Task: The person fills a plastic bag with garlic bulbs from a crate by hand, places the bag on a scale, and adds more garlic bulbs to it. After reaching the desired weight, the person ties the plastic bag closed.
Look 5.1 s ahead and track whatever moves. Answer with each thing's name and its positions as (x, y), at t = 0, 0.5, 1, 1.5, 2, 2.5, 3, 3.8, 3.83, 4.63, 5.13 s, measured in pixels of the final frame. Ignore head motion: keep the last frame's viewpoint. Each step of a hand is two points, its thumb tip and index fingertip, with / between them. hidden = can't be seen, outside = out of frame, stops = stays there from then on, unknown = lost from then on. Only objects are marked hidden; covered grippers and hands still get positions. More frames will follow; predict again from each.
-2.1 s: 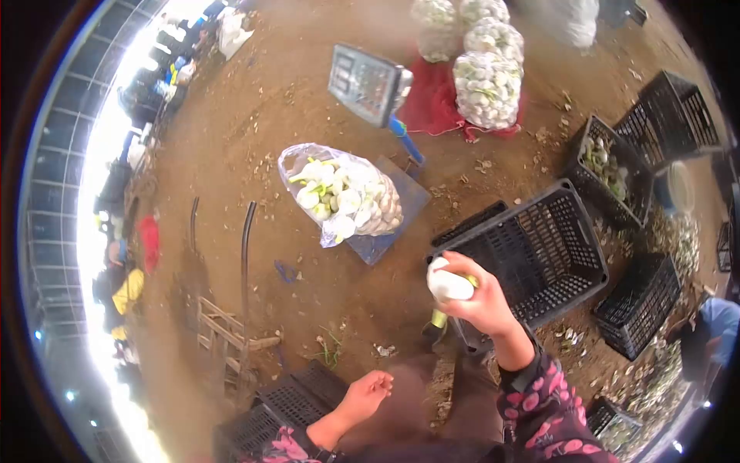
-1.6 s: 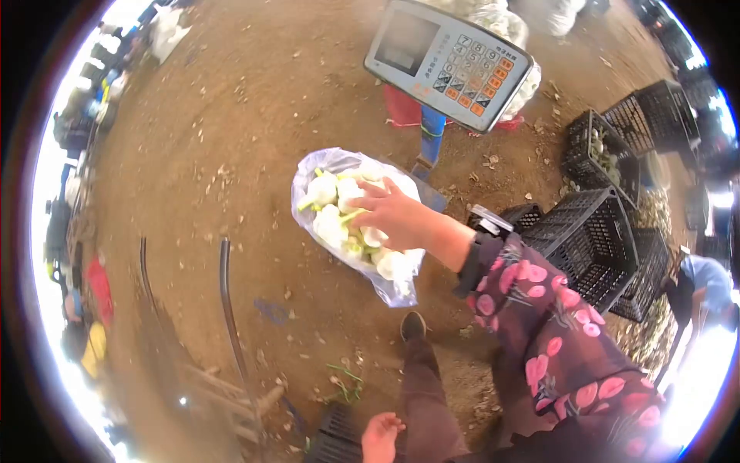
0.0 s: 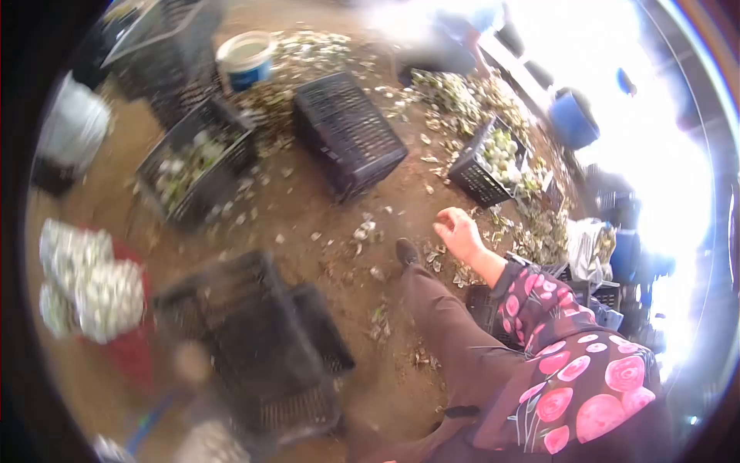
handful of white garlic bulbs: hidden hidden (478, 166) (485, 157) (391, 227) outside outside hidden hidden hidden hidden
garlic bulb with green stem: hidden hidden hidden hidden hidden hidden hidden hidden hidden outside (237, 461)
left hand: outside/(395, 461) (403, 380)/(401, 384) (421, 360)/(422, 368) (448, 306)/(451, 313) (427, 381)/(424, 373) outside outside outside outside outside outside
right hand: (437, 226)/(442, 216) (489, 164)/(492, 161) (476, 172)/(476, 157) (488, 153)/(487, 151) (400, 204)/(381, 209) outside outside outside outside outside outside/(229, 453)

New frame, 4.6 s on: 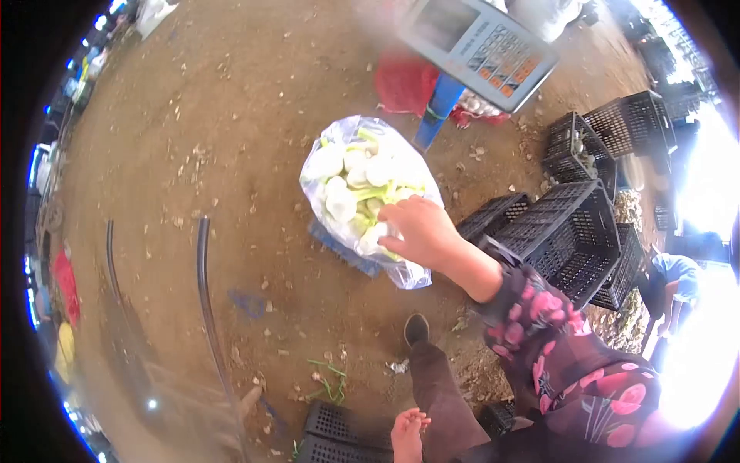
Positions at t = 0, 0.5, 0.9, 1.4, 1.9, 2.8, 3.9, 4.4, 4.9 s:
clear plastic bag of garlic: (368, 194) (368, 194) (368, 194) (368, 194) (379, 166) (383, 160) (379, 169) (370, 160) (342, 160)
garlic bulb with green stem: (384, 227) (552, 262) (561, 269) (535, 223) hidden hidden hidden hidden hidden
left hand: (418, 416)/(417, 409) (362, 408)/(355, 396) outside/(162, 456) (302, 177)/(295, 137) (322, 104)/(323, 110) (340, 118)/(342, 117) (311, 87)/(324, 86) (336, 123)/(342, 99) (366, 142)/(346, 111)
right hand: (396, 243)/(390, 225) (560, 261)/(553, 253) (563, 274)/(565, 265) (408, 251)/(426, 247) (446, 194)/(432, 209) (468, 180)/(459, 191) (333, 186)/(346, 174) (330, 192)/(335, 183) (314, 174)/(330, 156)

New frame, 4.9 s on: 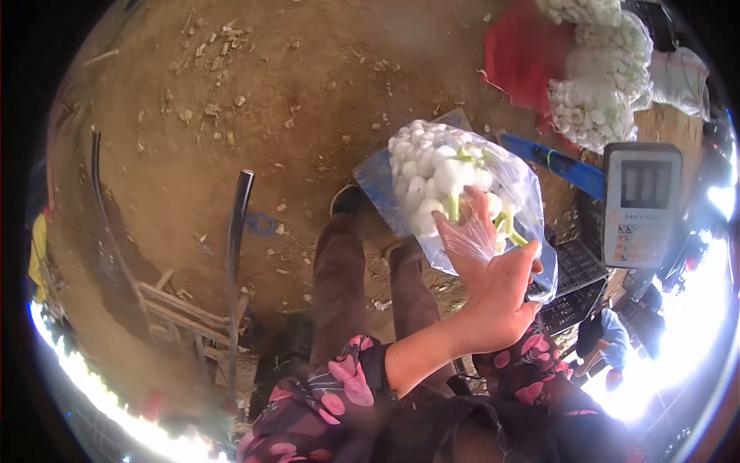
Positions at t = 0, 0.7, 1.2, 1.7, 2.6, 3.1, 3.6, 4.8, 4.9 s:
clear plastic bag of garlic: (462, 191) (469, 192) (468, 205) (457, 204) (464, 196) (467, 200) (463, 200) (490, 206) (492, 206)
left hand: (534, 306)/(535, 241) (526, 304)/(560, 270) (463, 284)/(481, 260) (457, 285)/(450, 295) (451, 283)/(452, 295) (452, 284)/(454, 292) (457, 282)/(458, 292) (502, 244)/(504, 239) (505, 259)/(505, 252)
right hand: (439, 214)/(460, 194) (444, 189)/(448, 176) (523, 210)/(514, 196) (516, 226)/(518, 225) (464, 262)/(459, 252) (452, 250)/(464, 243) (460, 261)/(462, 257) (550, 281)/(554, 281) (548, 283)/(551, 282)

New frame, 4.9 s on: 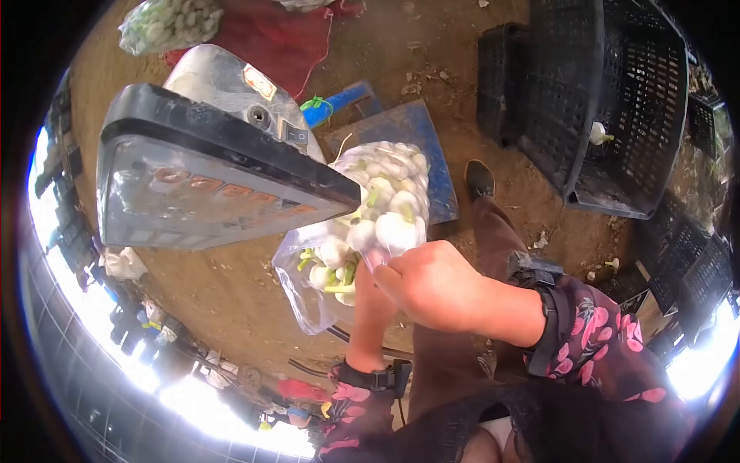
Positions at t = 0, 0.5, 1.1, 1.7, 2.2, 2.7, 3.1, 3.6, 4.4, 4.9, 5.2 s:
clear plastic bag of garlic: (364, 222) (369, 217) (380, 206) (365, 217) (360, 222) (361, 223) (361, 223) (344, 257) (333, 264) (337, 260) (333, 270)
left hand: (402, 262)/(395, 258) (385, 243)/(376, 212) (379, 226)/(370, 204) (384, 223)/(376, 191) (348, 274)/(351, 254) (385, 237)/(379, 225) (341, 243)/(330, 228) (355, 242)/(343, 218) (348, 234)/(308, 221) (402, 258)/(401, 245) (378, 251)/(378, 242)
right hand: (398, 290)/(402, 282) (398, 298)/(398, 287) (405, 293)/(407, 282) (397, 308)/(394, 297) (401, 296)/(401, 286) (398, 306)/(395, 293) (402, 296)/(402, 285) (399, 293)/(404, 286) (389, 274)/(388, 270) (384, 267)/(384, 264) (376, 260)/(376, 259)

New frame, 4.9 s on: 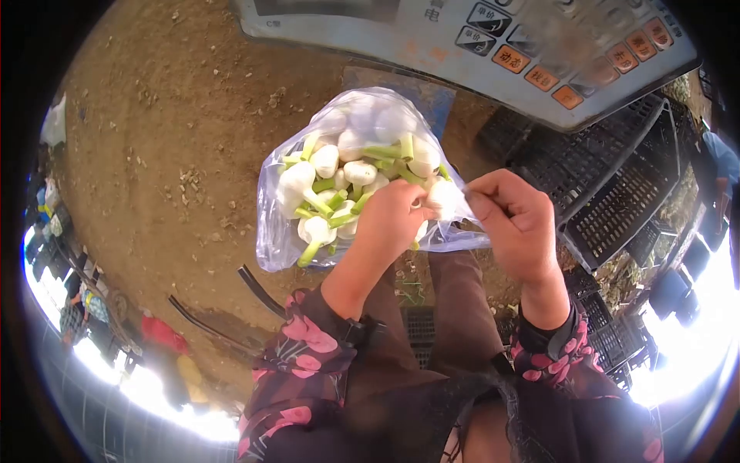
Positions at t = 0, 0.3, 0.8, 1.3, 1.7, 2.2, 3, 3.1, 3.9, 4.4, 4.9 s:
clear plastic bag of garlic: (364, 176) (358, 184) (359, 184) (356, 190) (353, 188) (359, 187) (343, 194) (340, 186) (350, 184) (344, 199) (342, 192)
left hand: (425, 208)/(423, 195) (410, 188)/(410, 181) (402, 267)/(406, 249) (403, 276)/(405, 271) (402, 276)/(404, 270) (387, 273)/(387, 271) (306, 261)/(296, 254) (318, 242)/(306, 231) (328, 232)/(317, 213) (287, 297)/(283, 284) (351, 255)/(325, 240)
right hand: (472, 198)/(471, 196) (470, 187)/(470, 186) (421, 247)/(413, 229) (413, 224)/(410, 217) (385, 237)/(385, 226) (383, 252)/(386, 241) (353, 251)/(356, 231) (331, 244)/(329, 224) (367, 192)/(374, 177) (452, 277)/(453, 259) (387, 143)/(404, 127)

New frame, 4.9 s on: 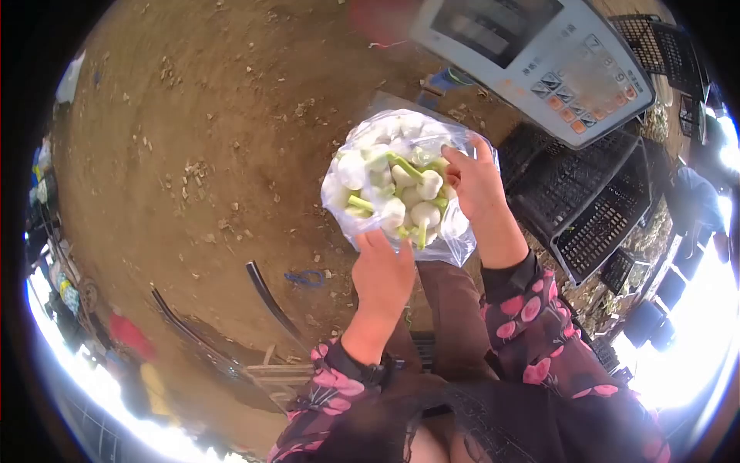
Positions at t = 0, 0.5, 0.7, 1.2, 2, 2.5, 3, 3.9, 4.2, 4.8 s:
clear plastic bag of garlic: (400, 185) (387, 194) (379, 192) (383, 182) (380, 189) (387, 184) (386, 184) (376, 177) (377, 183) (383, 183)
left hand: (400, 241)/(378, 225) (393, 279)/(378, 266) (381, 266)/(379, 258) (412, 229)/(417, 227) (397, 240)/(384, 221) (374, 227)/(371, 213) (397, 240)/(396, 236) (408, 226)/(410, 216) (409, 212)/(410, 201) (426, 221)/(395, 187)
right hand: (445, 150)/(452, 143) (435, 160)/(435, 155) (441, 164)/(450, 145) (421, 223)/(411, 217) (430, 222)/(426, 220) (449, 207)/(441, 203) (447, 202)/(445, 196) (440, 201)/(426, 183) (435, 238)/(424, 229) (478, 156)/(451, 103)

